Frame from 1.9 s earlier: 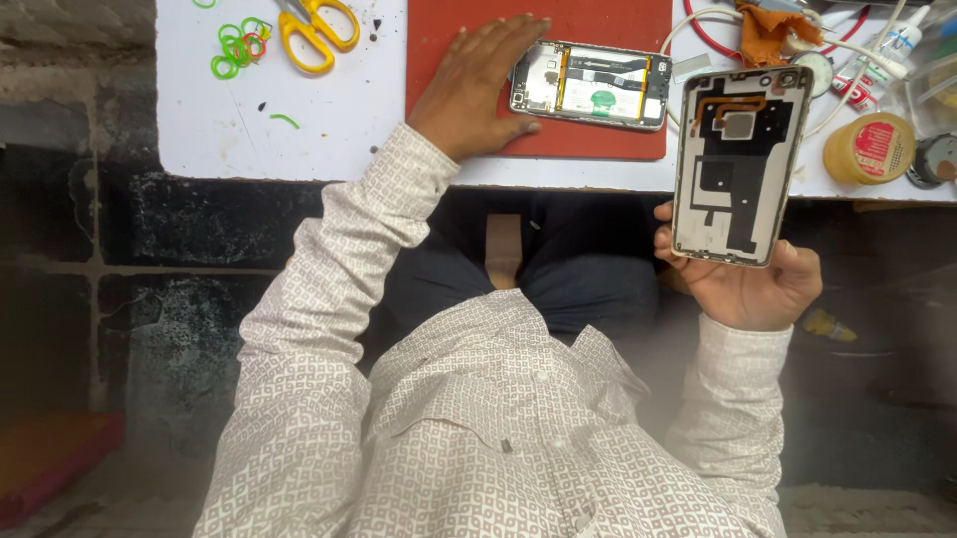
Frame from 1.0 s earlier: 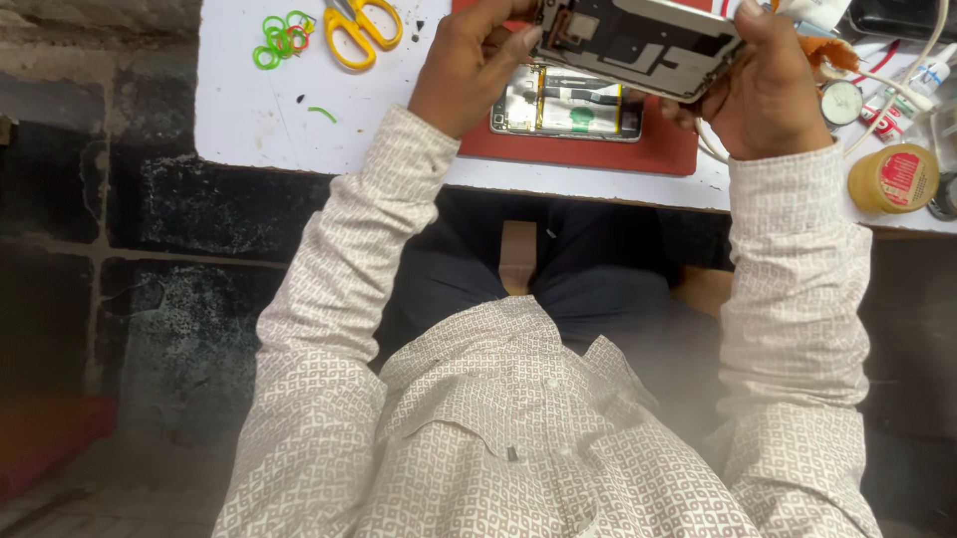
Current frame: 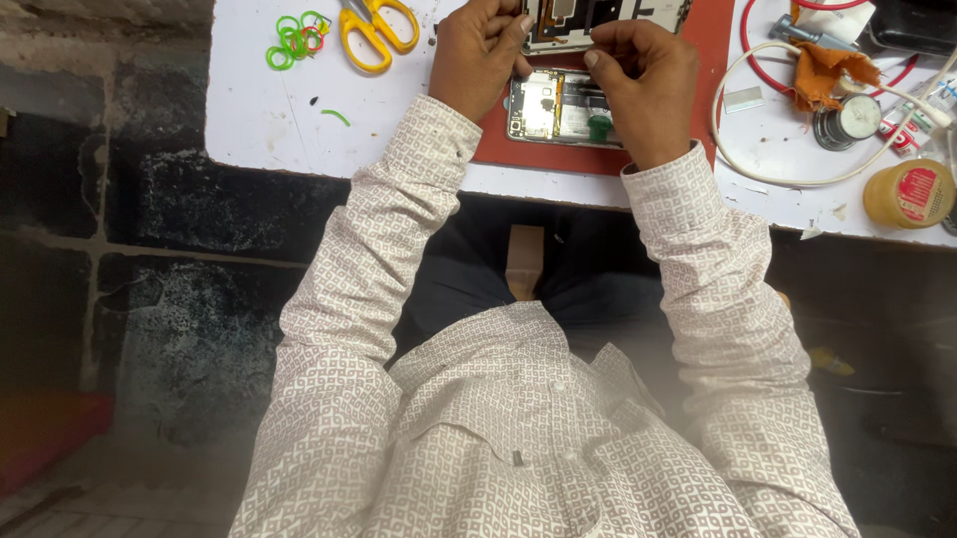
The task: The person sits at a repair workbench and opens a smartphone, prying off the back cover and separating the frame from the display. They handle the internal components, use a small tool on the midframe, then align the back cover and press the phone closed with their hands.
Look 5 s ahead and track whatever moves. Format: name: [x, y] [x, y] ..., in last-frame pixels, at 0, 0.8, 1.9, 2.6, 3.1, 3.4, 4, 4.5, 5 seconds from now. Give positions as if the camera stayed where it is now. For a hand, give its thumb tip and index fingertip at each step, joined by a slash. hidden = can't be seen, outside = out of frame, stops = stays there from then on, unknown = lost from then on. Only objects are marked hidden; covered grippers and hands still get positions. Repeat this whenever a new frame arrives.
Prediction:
gold phone back cover: [601, 18] [614, 25] [815, 152] [816, 168] [762, 138] [630, 60] [613, 44] [615, 36] [623, 33]
smartphone body with display: [576, 108] [576, 108] [594, 80] [591, 76] [615, 138] stops
left hand: [531, 19]/[534, 11] [538, 25]/[540, 2] [672, 57]/outside [548, 130]/[571, 29] [593, 132]/[637, 32] [618, 40]/[602, 39] [595, 53]/[584, 37] [597, 49]/[585, 32] [601, 55]/[591, 31]
right hand: [590, 52]/[594, 36] [653, 34]/outside [844, 202]/[853, 187] [845, 223]/[856, 211] [782, 127]/[804, 109] [714, 59]/[750, 45] [672, 61]/[712, 43] [666, 48]/[700, 54] [677, 40]/[708, 42]

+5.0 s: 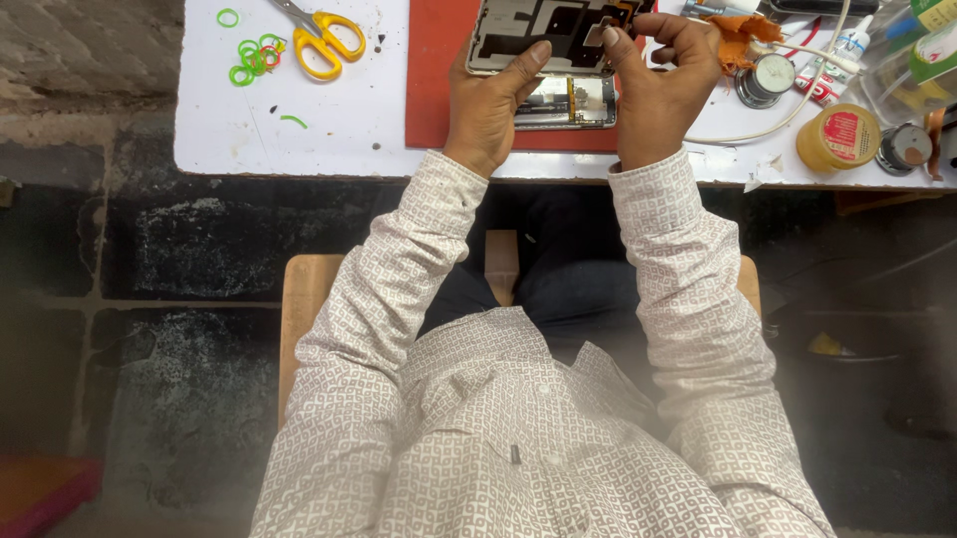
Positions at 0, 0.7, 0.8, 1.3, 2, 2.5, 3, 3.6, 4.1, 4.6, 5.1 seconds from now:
gold phone back cover: [556, 33] [560, 34] [560, 34] [552, 45] [551, 79] [561, 87] [569, 104] [555, 134] [543, 134] stops
smartphone body with display: [547, 100] [547, 100] [547, 100] [547, 100] [547, 100] [547, 100] [547, 100] [547, 100] [547, 100] [551, 178] [546, 177]
left hand: [539, 54]/[528, 35] [542, 53]/[533, 37] [542, 53]/[533, 37] [532, 54]/[525, 41] [512, 66]/[517, 58] [516, 76]/[525, 69] [525, 89]/[534, 82] [513, 175]/[514, 108] [582, 228]/[577, 201] [594, 223]/[583, 184] [585, 226]/[575, 186]
right hand: [605, 33]/[634, 32] [614, 42]/[619, 46] [609, 44]/[614, 47] [590, 95]/[596, 89] [595, 127]/[592, 118] [631, 115]/[627, 118] [627, 135]/[625, 135] [621, 171]/[625, 189] [620, 174]/[625, 190] [613, 174]/[617, 186] [604, 175]/[609, 189]

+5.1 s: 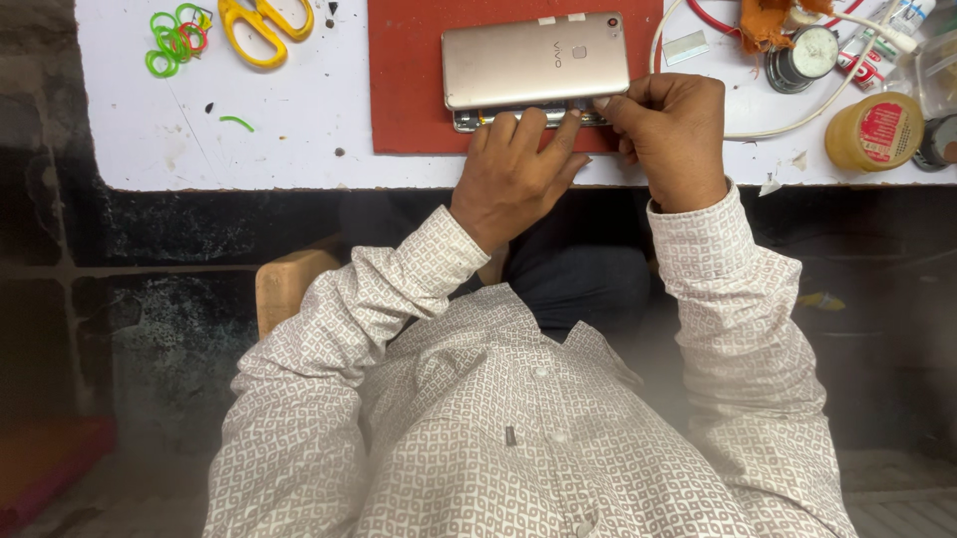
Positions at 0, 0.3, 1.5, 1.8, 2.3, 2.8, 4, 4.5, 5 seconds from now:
left hand: [580, 161]/[570, 114] [577, 171]/[567, 121] [550, 171]/[571, 136] [546, 166]/[569, 136] [546, 172]/[568, 126] [553, 169]/[567, 131] [546, 167]/[551, 124] [550, 168]/[551, 126] [546, 169]/[562, 128]
right hand: [604, 101]/[609, 116] [600, 108]/[604, 122] [602, 126]/[604, 133] [598, 126]/[600, 134] [599, 116]/[599, 125] stops

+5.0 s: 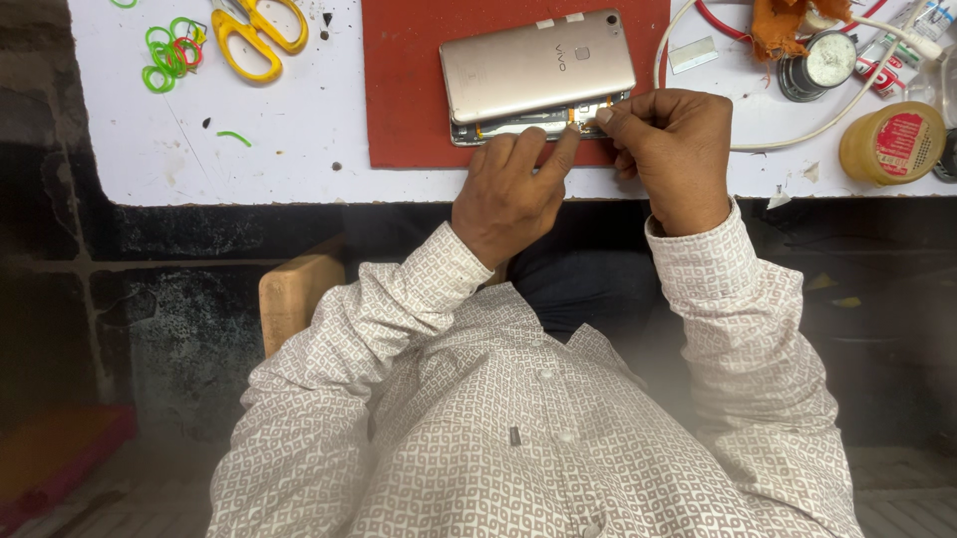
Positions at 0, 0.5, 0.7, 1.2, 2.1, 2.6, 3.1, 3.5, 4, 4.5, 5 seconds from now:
gold phone back cover: [537, 67] [537, 67] [537, 67] [537, 67] [537, 67] [537, 67] [537, 67] [537, 67] [537, 67] [553, 76] [551, 86]
smartphone body with display: [540, 121] [540, 125] [540, 123] [540, 138] [560, 175] [558, 167] [555, 166] [551, 163] [558, 138] [560, 131] [560, 101]
left hand: [555, 169]/[571, 128] [556, 171]/[573, 130] [558, 164]/[572, 129] [545, 185]/[562, 141] [561, 217]/[575, 182] [562, 213]/[578, 174] [565, 204]/[594, 169] [563, 201]/[586, 165] [541, 171]/[516, 87] [510, 147]/[505, 25] [504, 154]/[511, 82]
right hand: [604, 111]/[609, 123] [602, 114]/[606, 125] [600, 117]/[603, 125] [611, 129]/[610, 140] [635, 166]/[636, 171] [629, 158]/[629, 163] [622, 158]/[625, 162] [616, 156]/[619, 163] [628, 132]/[650, 82] [631, 126]/[606, 39] [620, 147]/[609, 78]

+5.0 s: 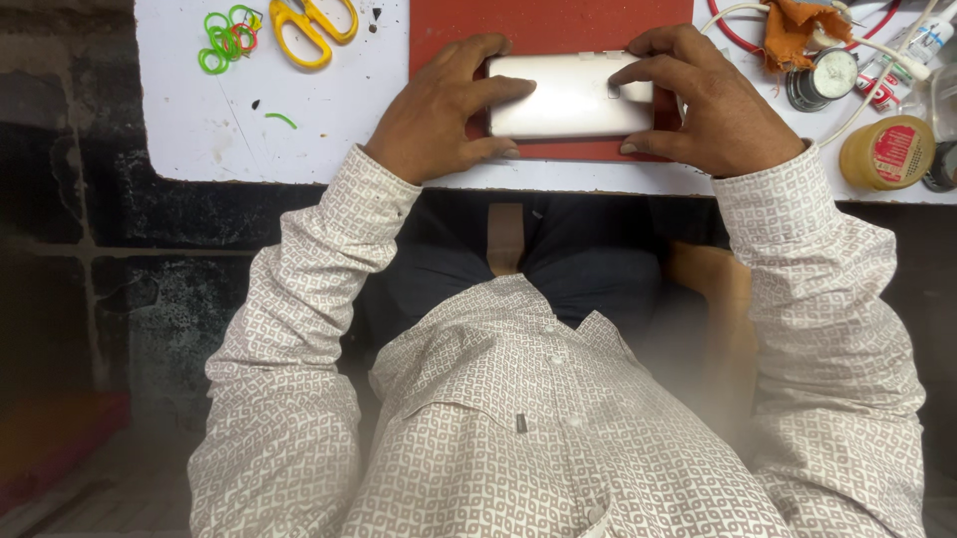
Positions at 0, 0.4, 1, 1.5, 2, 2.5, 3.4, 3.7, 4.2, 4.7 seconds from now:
gold phone back cover: [570, 94] [571, 91] [587, 36] outside outside outside outside outside [549, 3] [540, 10]
smartphone body with display: [570, 108] [571, 100] [582, 45] outside outside outside [534, 3] outside [560, 22] [553, 28]
left hand: [512, 156]/[523, 87] [511, 135]/[519, 60] [514, 48]/[504, 22] [611, 14]/outside outside outside outside outside [550, 19]/outside [544, 25]/outside
right hand: [626, 155]/[618, 88] [627, 136]/[623, 75] [642, 70]/[639, 26] outside outside [581, 50]/outside [573, 71]/outside [570, 25]/outside [598, 25]/[596, 5] [576, 34]/[577, 16]

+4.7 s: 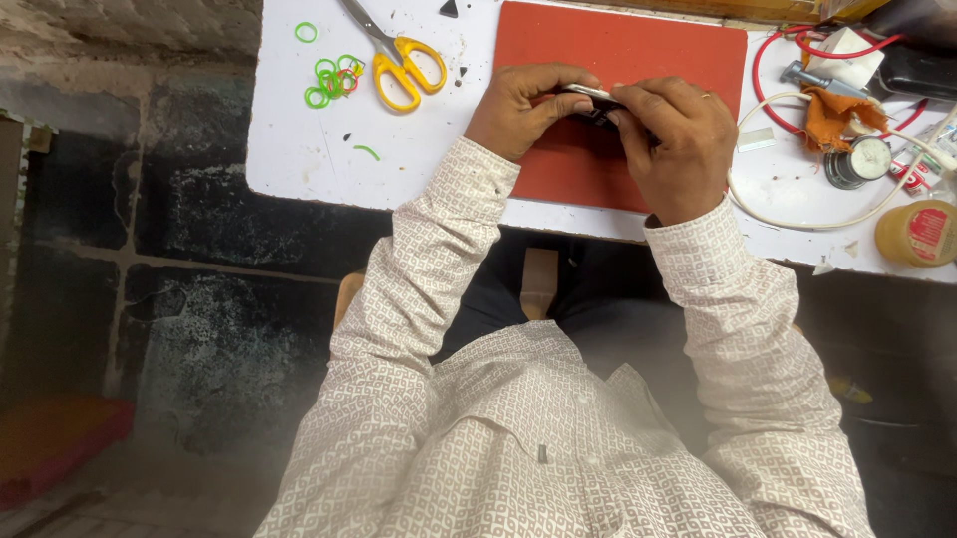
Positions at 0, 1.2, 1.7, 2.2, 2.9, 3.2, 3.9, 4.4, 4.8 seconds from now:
gold phone back cover: [601, 93] [607, 100] [621, 104] [624, 97] [642, 107] [656, 114] [650, 103] [678, 95] [672, 104]
smartphone body with display: [600, 108] [605, 112] [615, 113] [620, 114] [638, 122] [648, 126] [647, 118] [673, 103] [668, 111]
left hand: [590, 104]/[597, 79] [584, 104]/[580, 91] [582, 105]/[579, 92] [595, 111]/[619, 73] [614, 108]/[624, 92] [639, 118]/[629, 103] [626, 111]/[626, 92] [667, 109]/[688, 76] [647, 112]/[661, 89]
right hand: [620, 115]/[623, 100] [642, 116]/[648, 109] [636, 123]/[624, 97] [643, 117]/[652, 103] [657, 122]/[675, 117] [660, 127]/[682, 117] [695, 132]/[710, 116] [682, 113]/[701, 92] [675, 126]/[695, 101]

